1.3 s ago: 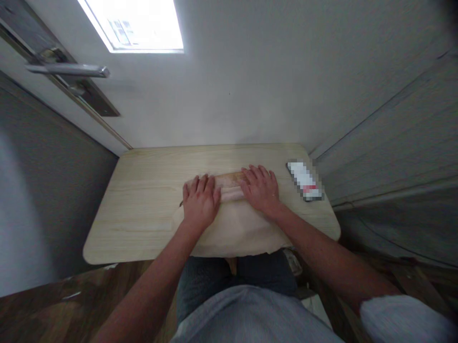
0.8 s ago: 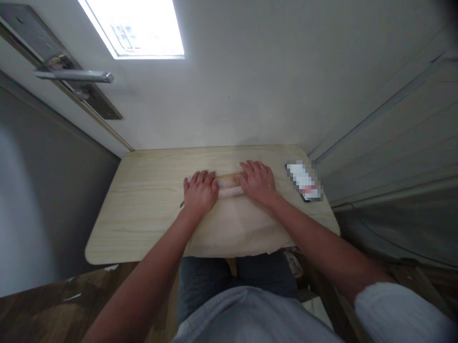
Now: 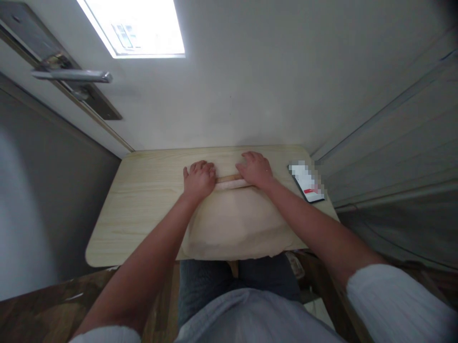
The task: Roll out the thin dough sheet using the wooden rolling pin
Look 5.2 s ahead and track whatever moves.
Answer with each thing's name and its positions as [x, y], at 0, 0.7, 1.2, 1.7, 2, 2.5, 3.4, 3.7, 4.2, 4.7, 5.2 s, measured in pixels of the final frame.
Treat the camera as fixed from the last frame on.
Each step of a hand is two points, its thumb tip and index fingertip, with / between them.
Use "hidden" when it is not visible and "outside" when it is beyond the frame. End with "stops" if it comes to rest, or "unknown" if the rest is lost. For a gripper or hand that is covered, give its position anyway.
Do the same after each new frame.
wooden rolling pin: [229, 184] [237, 185] [254, 203] [252, 202] [250, 197] [248, 191] [246, 184] [249, 183] [226, 214] [210, 219] [200, 208]
left hand: [214, 169]/[214, 166] [224, 183]/[221, 183] [243, 205]/[240, 203] [243, 201]/[242, 187] [243, 193]/[241, 181] [241, 184]/[240, 175] [240, 169]/[238, 166] [247, 184]/[242, 177] [222, 226]/[218, 218] [212, 226]/[200, 206] [202, 210]/[191, 194]
right hand: [239, 164]/[242, 155] [243, 190]/[244, 183] [263, 208]/[263, 201] [259, 201]/[263, 183] [258, 193]/[262, 177] [257, 182]/[261, 170] [254, 170]/[257, 160] [257, 168]/[260, 161] [238, 196]/[240, 187] [214, 204]/[215, 188] [204, 191]/[205, 182]

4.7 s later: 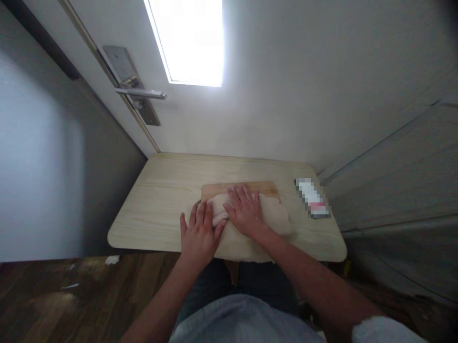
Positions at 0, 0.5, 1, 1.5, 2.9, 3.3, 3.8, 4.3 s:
wooden rolling pin: [221, 217] [213, 207] [212, 205] [210, 202] [205, 199] [208, 198] [235, 208] [236, 202]
left hand: [223, 223]/[213, 205] [215, 208]/[207, 193] [216, 207]/[206, 191] [205, 197]/[205, 190] [197, 184]/[196, 183] [203, 207]/[201, 201] [225, 215]/[227, 207] [229, 206]/[226, 189]
right hand: [226, 205]/[228, 191] [219, 192]/[219, 184] [217, 186]/[221, 186] [214, 182]/[220, 182] [213, 174]/[217, 177] [214, 173]/[219, 180] [247, 203]/[251, 205] [245, 205]/[251, 189]

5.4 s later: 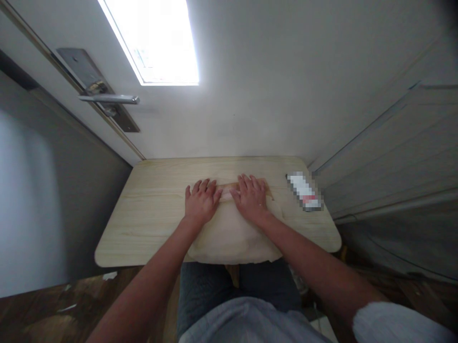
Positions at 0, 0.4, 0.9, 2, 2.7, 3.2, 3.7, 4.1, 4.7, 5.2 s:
wooden rolling pin: [226, 196] [225, 192] [225, 190] [255, 199] [253, 194] [251, 189] [250, 186] [245, 201] [238, 204] [237, 197]
left hand: [220, 192]/[217, 182] [219, 183]/[217, 178] [219, 195]/[217, 187] [253, 201]/[246, 186] [250, 189]/[247, 178] [248, 179]/[245, 174] [245, 190]/[242, 186] [240, 212]/[235, 209] [235, 205]/[229, 189] [233, 189]/[229, 181]
right hand: [232, 190]/[239, 177] [231, 182]/[235, 174] [233, 193]/[232, 186] [263, 193]/[266, 183] [261, 182]/[261, 176] [259, 175]/[259, 169] [259, 169]/[263, 180] [252, 183]/[256, 193] [244, 195]/[250, 186] [243, 183]/[246, 177]

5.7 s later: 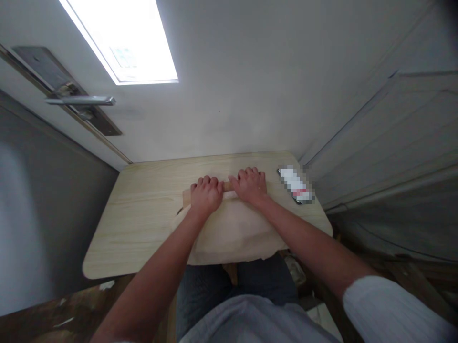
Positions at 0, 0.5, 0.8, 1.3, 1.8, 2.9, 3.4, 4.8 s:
wooden rolling pin: [229, 194] [228, 192] [227, 188] [233, 194] [219, 212] [187, 213] [183, 209] [186, 205]
left hand: [223, 184]/[217, 186] [221, 179]/[217, 184] [222, 172]/[215, 180] [230, 191]/[222, 188] [215, 224]/[209, 218] [182, 213]/[178, 202] [175, 203]/[175, 196] [176, 198]/[176, 191]
right hand: [231, 177]/[240, 178] [229, 171]/[239, 176] [229, 166]/[239, 172] [236, 179]/[240, 180] [228, 211]/[228, 198] [185, 196]/[186, 185] [179, 190]/[181, 180] [186, 187]/[189, 177]

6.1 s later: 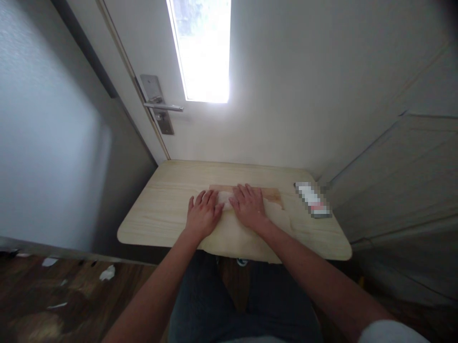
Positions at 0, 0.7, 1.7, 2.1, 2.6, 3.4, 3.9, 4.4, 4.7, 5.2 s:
wooden rolling pin: [226, 205] [222, 197] [220, 191] [218, 189] [224, 201] [220, 196] [217, 190] [223, 200] [228, 210] [282, 195]
left hand: [221, 205]/[218, 194] [218, 188]/[215, 187] [217, 178]/[212, 185] [215, 172]/[209, 180] [218, 196]/[215, 190] [215, 186]/[213, 181] [212, 180]/[212, 177] [221, 197]/[217, 189] [222, 218]/[224, 209] [207, 200]/[201, 194]
right hand: [231, 199]/[233, 189] [228, 184]/[233, 185] [223, 175]/[232, 181] [223, 173]/[231, 178] [230, 194]/[234, 190] [224, 182]/[228, 176] [218, 173]/[224, 168] [225, 194]/[231, 183] [235, 218]/[237, 205] [278, 204]/[281, 205]

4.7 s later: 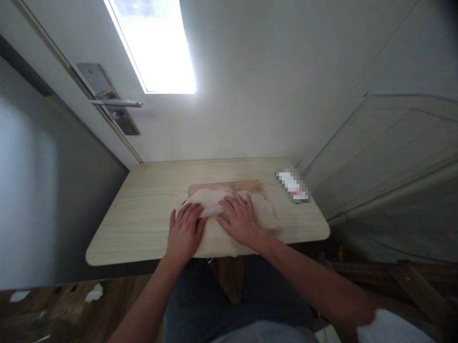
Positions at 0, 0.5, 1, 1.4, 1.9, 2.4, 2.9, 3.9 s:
wooden rolling pin: [211, 212] [264, 188] [269, 191] [272, 193] [267, 185] [250, 185] [248, 197] [229, 213]
left hand: [205, 221]/[206, 211] [188, 203]/[181, 198] [192, 205]/[184, 211] [191, 201]/[186, 206] [180, 203]/[176, 208] [165, 229]/[162, 231] [215, 229]/[214, 210] [208, 241]/[209, 225]
right hand: [218, 219]/[219, 205] [261, 197]/[265, 197] [265, 202]/[269, 200] [265, 205]/[268, 204] [263, 198]/[265, 197] [249, 194]/[251, 188] [249, 207]/[252, 204] [237, 221]/[235, 212]

